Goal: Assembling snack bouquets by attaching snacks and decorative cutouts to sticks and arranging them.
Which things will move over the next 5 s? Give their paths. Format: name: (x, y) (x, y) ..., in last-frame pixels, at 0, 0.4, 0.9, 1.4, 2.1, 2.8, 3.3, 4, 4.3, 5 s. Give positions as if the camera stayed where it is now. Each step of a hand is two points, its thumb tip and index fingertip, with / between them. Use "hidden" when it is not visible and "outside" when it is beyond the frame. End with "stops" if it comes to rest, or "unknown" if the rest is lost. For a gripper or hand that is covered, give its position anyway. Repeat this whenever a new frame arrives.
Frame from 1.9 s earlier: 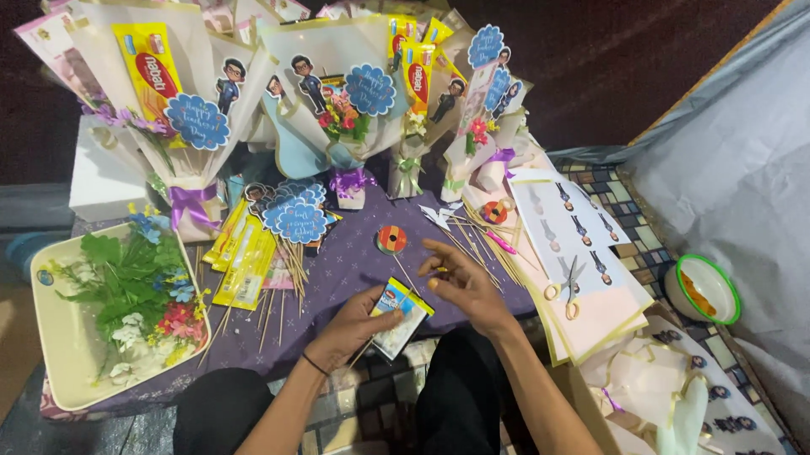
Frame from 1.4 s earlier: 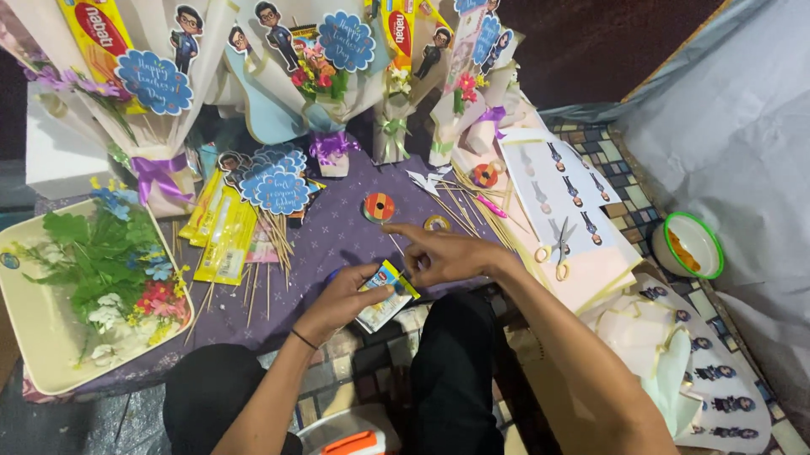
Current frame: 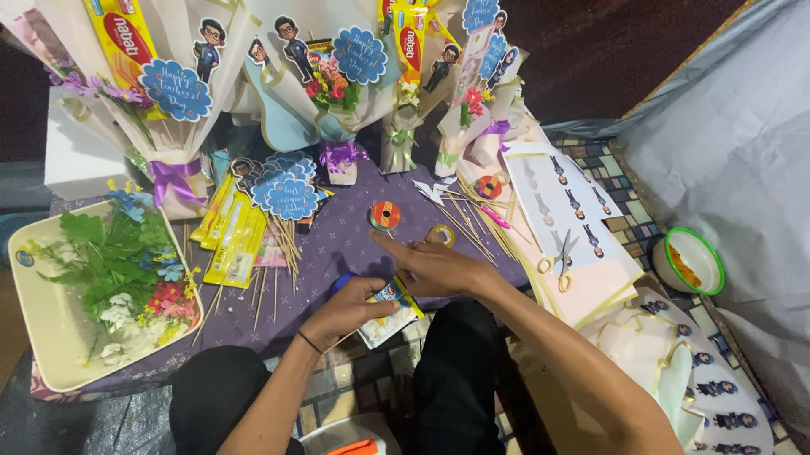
Malkist snack packet on a wooden skewer: (390, 312) (387, 313) (384, 297) (382, 288) (380, 289) (377, 282) (390, 249) (374, 223) (353, 222) (348, 226)
left hand: (398, 313)/(393, 309) (397, 314)/(385, 311) (393, 296)/(392, 288) (391, 287)/(391, 276) (387, 290)/(389, 252) (384, 278)/(383, 259) (385, 275)/(386, 253) (367, 258)/(370, 244) (361, 255)/(360, 245) (365, 257)/(365, 261)
right hand: (415, 287)/(375, 234) (414, 286)/(375, 231) (407, 279)/(393, 237) (400, 266)/(390, 242) (397, 272)/(389, 238) (394, 259)/(393, 230) (409, 230)/(403, 227) (384, 258)/(382, 239) (372, 272)/(366, 268) (382, 258)/(374, 251)

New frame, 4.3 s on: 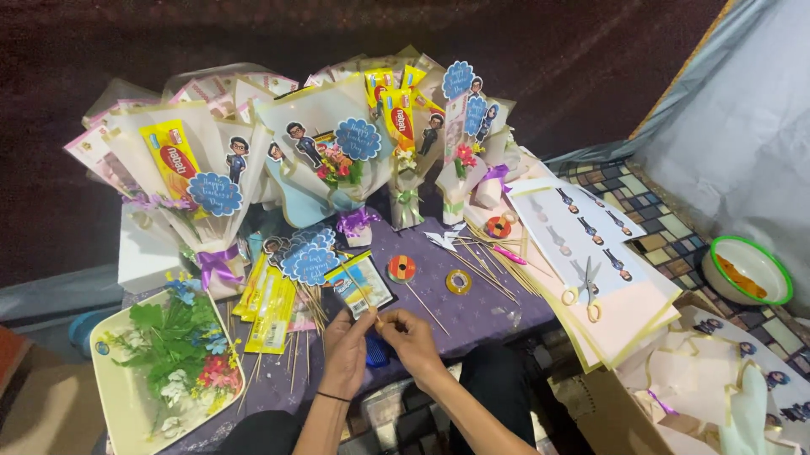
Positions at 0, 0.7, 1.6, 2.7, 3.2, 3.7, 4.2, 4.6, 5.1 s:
Malkist snack packet on a wooden skewer: (359, 286) (356, 290) (354, 297) (343, 300) stops
left hand: (370, 314)/(370, 305) (375, 316)/(376, 320) (360, 314)/(364, 316) (364, 307)/(355, 304) stops
right hand: (381, 328)/(376, 326) (387, 315)/(380, 309) (394, 319)/(384, 304) (407, 357)/(412, 350) (397, 348)/(389, 345) (393, 343)/(388, 346) (392, 352)/(393, 352) (394, 351)/(395, 340) (397, 342)/(397, 341)

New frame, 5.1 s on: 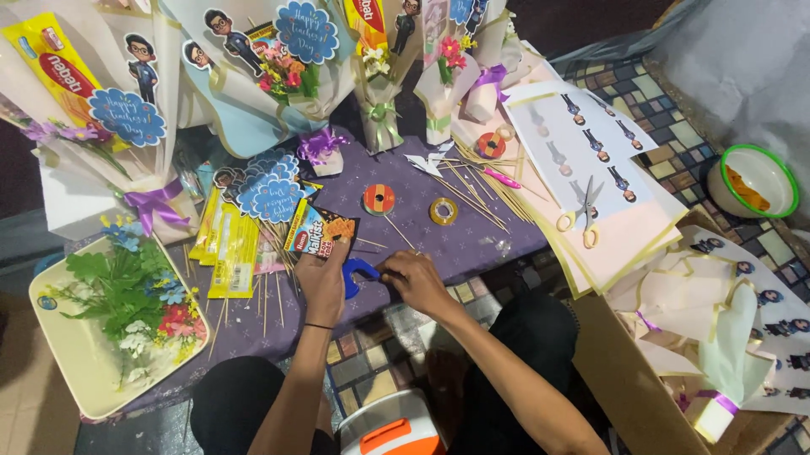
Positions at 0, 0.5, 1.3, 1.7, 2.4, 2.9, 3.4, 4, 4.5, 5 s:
Malkist snack packet on a wooden skewer: (321, 234) (328, 234) (332, 229) (337, 230) (340, 231) (336, 232) (337, 229) (341, 232) (342, 235) (340, 227)
left hand: (347, 248)/(332, 237) (351, 251)/(337, 237) (352, 247)/(345, 241) (356, 244)/(348, 237) (367, 253)/(356, 240) (368, 257)/(345, 230) (368, 257)/(345, 229) (373, 261)/(349, 226) (368, 258)/(342, 224) (367, 254)/(330, 221)
right hand: (382, 279)/(382, 278) (381, 274)/(382, 276) (377, 253)/(379, 209) (377, 249)/(378, 201) (380, 248)/(377, 201) (376, 246)/(377, 198) (380, 252)/(383, 198) (377, 248)/(384, 202) (376, 251)/(389, 200) (380, 253)/(396, 201)

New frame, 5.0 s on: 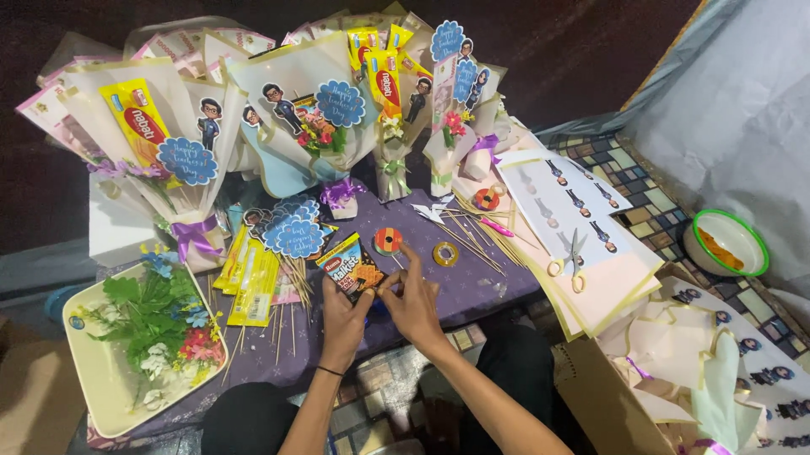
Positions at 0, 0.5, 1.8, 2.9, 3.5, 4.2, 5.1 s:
Malkist snack packet on a wooden skewer: (351, 267) (340, 267) (338, 272) (346, 274) (342, 276) (327, 274) (329, 279)
left hand: (373, 291)/(341, 263) (363, 288)/(333, 266) (366, 294)/(334, 272) (364, 296)/(355, 286) (361, 296)/(355, 284) (352, 284)/(339, 278) (357, 290)/(340, 277)
right hand: (385, 290)/(400, 245) (371, 295)/(381, 282) (375, 294)/(372, 293) (377, 292)/(385, 284) (379, 294)/(375, 291) (391, 322)/(386, 316) (379, 325)/(385, 325)

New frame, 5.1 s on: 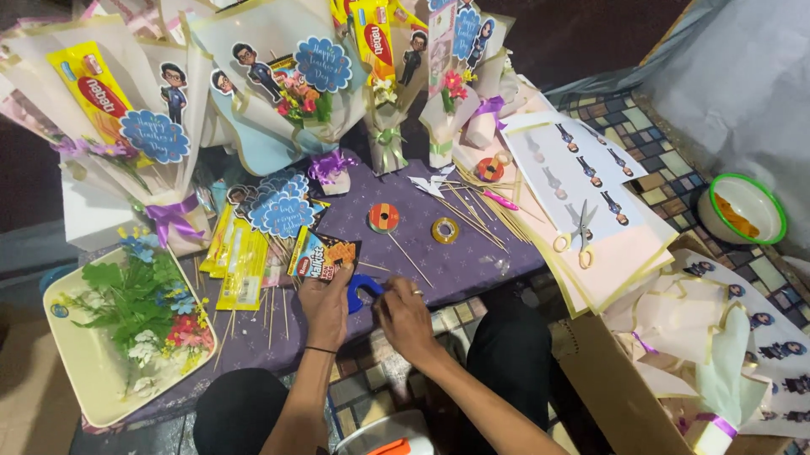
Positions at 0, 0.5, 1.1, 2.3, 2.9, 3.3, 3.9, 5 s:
left hand: (354, 269)/(336, 255) (355, 269)/(336, 256) (356, 270)/(338, 256) (359, 274)/(343, 255) (365, 279)/(343, 255) (362, 278)/(337, 254) (365, 276)/(343, 254) (368, 280)/(352, 260)
right hand: (377, 306)/(384, 306) (385, 300)/(383, 292) (397, 296)/(395, 285) (372, 267)/(383, 208) (371, 269)/(384, 208) (371, 265)/(391, 216) (370, 273)/(375, 265) (373, 276)/(369, 277)

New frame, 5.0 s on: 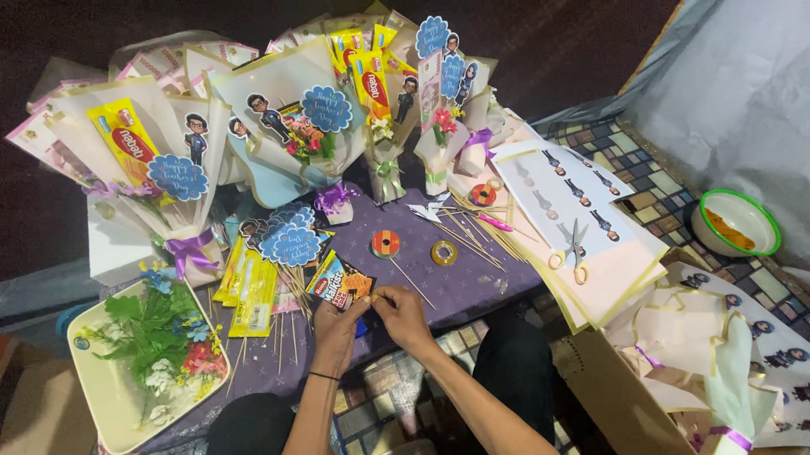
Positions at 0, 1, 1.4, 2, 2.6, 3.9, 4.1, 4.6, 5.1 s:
Malkist snack packet on a wooden skewer: (340, 283) (350, 278) (349, 281) (351, 274) (356, 269) (360, 271) (352, 278) (340, 283) (336, 268)
left hand: (370, 304)/(354, 285) (362, 311)/(366, 300) (362, 309)/(365, 297) (359, 311)/(364, 301) (350, 302)/(356, 294) (356, 313)/(360, 308) (346, 304)/(352, 299) (330, 295)/(332, 288) (328, 299)/(332, 279)
right hand: (374, 299)/(370, 301) (379, 300)/(373, 303) (379, 303)/(372, 306) (378, 301)/(373, 301) (375, 300)/(368, 298) (377, 305)/(375, 280) (375, 307)/(373, 284) (381, 298)/(379, 276) (386, 295)/(383, 274)

